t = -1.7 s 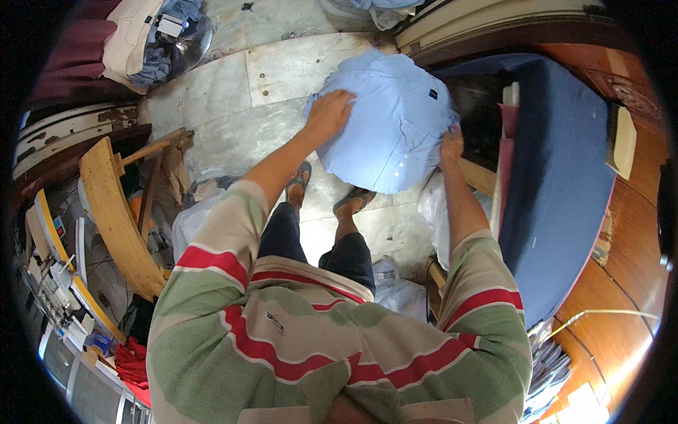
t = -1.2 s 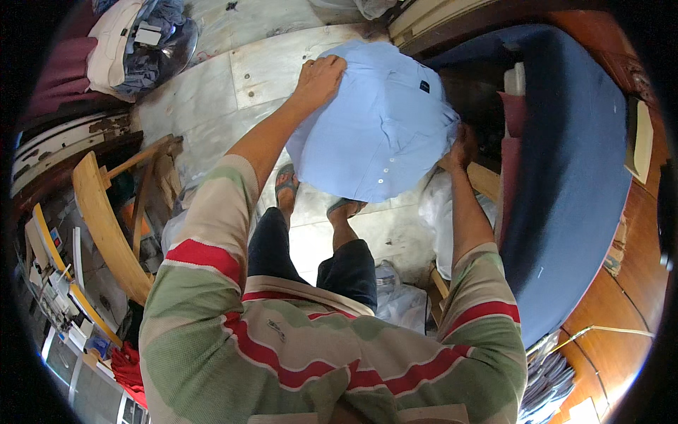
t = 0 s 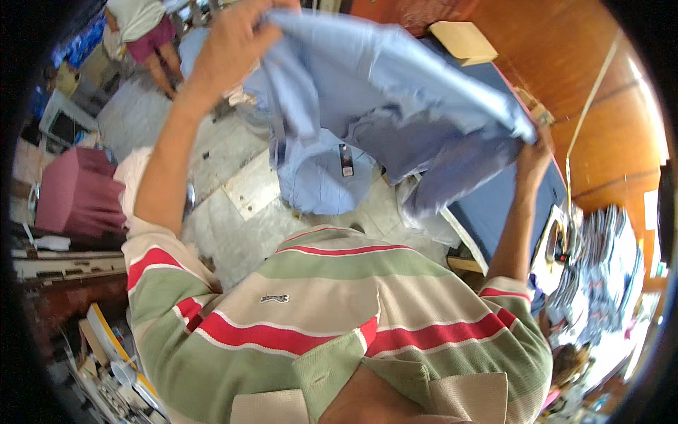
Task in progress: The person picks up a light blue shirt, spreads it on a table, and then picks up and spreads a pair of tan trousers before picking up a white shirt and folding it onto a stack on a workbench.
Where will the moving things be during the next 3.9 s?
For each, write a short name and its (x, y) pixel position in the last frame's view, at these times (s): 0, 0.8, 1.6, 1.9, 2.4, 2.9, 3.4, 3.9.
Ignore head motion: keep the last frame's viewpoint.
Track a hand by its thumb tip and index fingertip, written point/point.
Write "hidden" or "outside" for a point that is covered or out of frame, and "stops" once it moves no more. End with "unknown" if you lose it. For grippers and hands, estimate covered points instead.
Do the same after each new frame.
light blue button shirt: (392, 95) (522, 164) (483, 162) (478, 162) (462, 155) (464, 152) (473, 159) (471, 165)
left hand: (268, 29)/(282, 9) outside (433, 126)/(426, 110) (414, 141)/(411, 137) (424, 144)/(428, 126) (442, 157)/(447, 152) (459, 153)/(456, 145) (516, 154)/(512, 153)
right hand: (529, 136)/(527, 120) (614, 222)/(619, 222) (519, 205)/(528, 200) (500, 230)/(506, 223) (506, 219)/(508, 214) (535, 220)/(536, 214) (511, 235)/(507, 233) (489, 231)/(487, 233)

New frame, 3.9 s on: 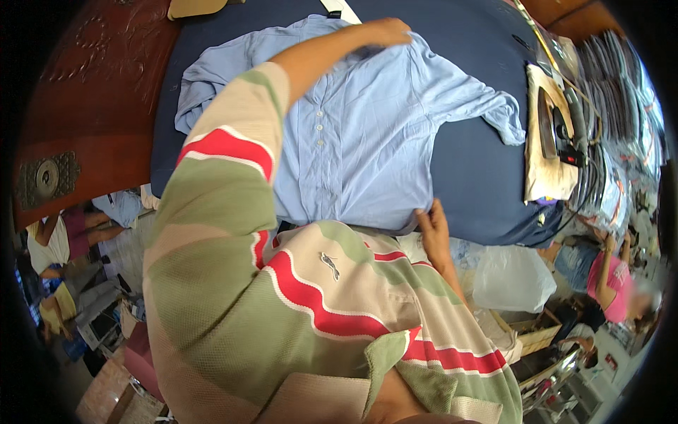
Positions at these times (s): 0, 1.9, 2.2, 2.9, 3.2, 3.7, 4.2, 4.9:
light blue button shirt: (344, 132) (430, 176) (327, 304) (368, 68) (362, 71) (369, 92) (353, 122) (353, 122)

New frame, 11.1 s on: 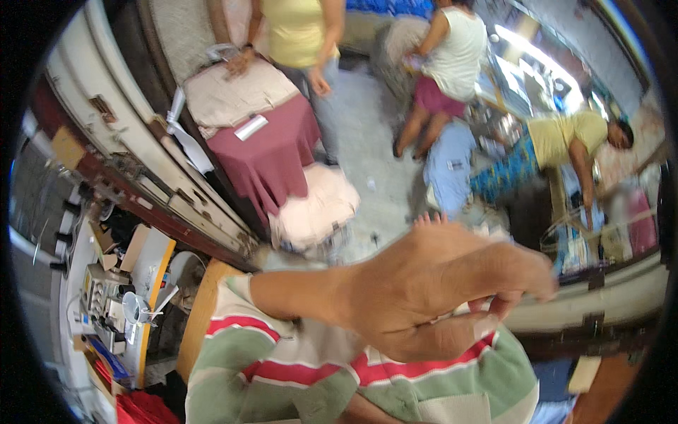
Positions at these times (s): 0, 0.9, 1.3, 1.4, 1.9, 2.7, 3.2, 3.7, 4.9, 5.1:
left hand: (492, 335)/(511, 305) (302, 384)/(297, 381) outside outside outside outside outside outside outside outside
right hand: (446, 213)/(437, 215) (419, 230)/(408, 234) (379, 282)/(380, 285) (385, 287)/(387, 290) (308, 339)/(307, 346) (299, 399)/(298, 398) outside outside outside outside

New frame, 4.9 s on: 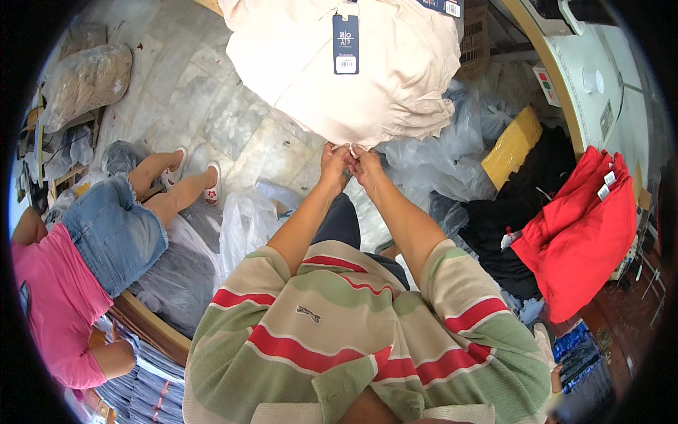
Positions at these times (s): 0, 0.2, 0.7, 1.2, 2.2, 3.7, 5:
cream shirt: (339, 69) (333, 69) (359, 40) (434, 163) (533, 377) (538, 365) (536, 365)
left hand: (347, 145)/(342, 142) (347, 153)/(343, 152) (244, 53)/(271, 46) outside (546, 348)/(543, 336) (572, 328)/(569, 317) (551, 334)/(548, 323)
right hand: (352, 146)/(358, 145) (359, 162)/(365, 164) (398, 136)/(396, 122) (505, 342)/(510, 315) (502, 386)/(504, 381) (511, 378)/(513, 372) (514, 375)/(516, 371)

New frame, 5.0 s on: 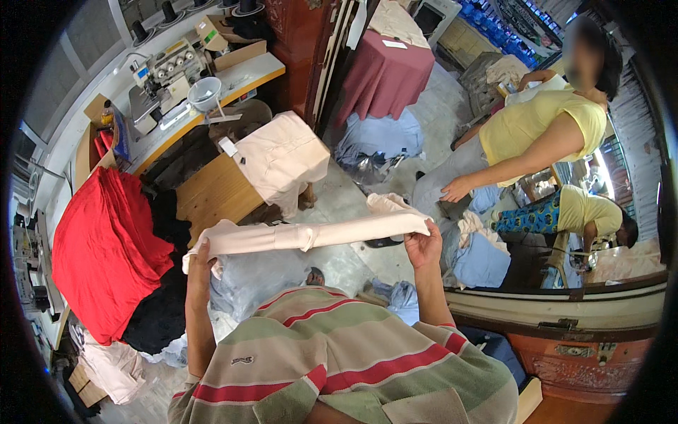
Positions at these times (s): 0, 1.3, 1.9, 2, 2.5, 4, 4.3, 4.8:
cream shirt: (312, 233) (214, 190) (217, 216) (213, 218) (211, 228) hidden hidden hidden
cream shirt: (111, 369) (111, 369) (111, 369) (111, 369) (111, 369) (99, 388) (98, 389) (111, 376)
left hand: (204, 240)/(210, 238) (123, 159)/(134, 150) (163, 195)/(160, 199) (168, 201)/(160, 207) (249, 327)/(247, 320) (118, 387)/(120, 386) (115, 392)/(120, 390) (130, 386)/(134, 385)
right hand: (430, 222)/(422, 214) (309, 235)/(302, 220) (223, 284)/(224, 284) (223, 296)/(222, 293) (307, 261)/(309, 259) (117, 375)/(124, 379) (119, 377)/(123, 379) (138, 377)/(142, 377)

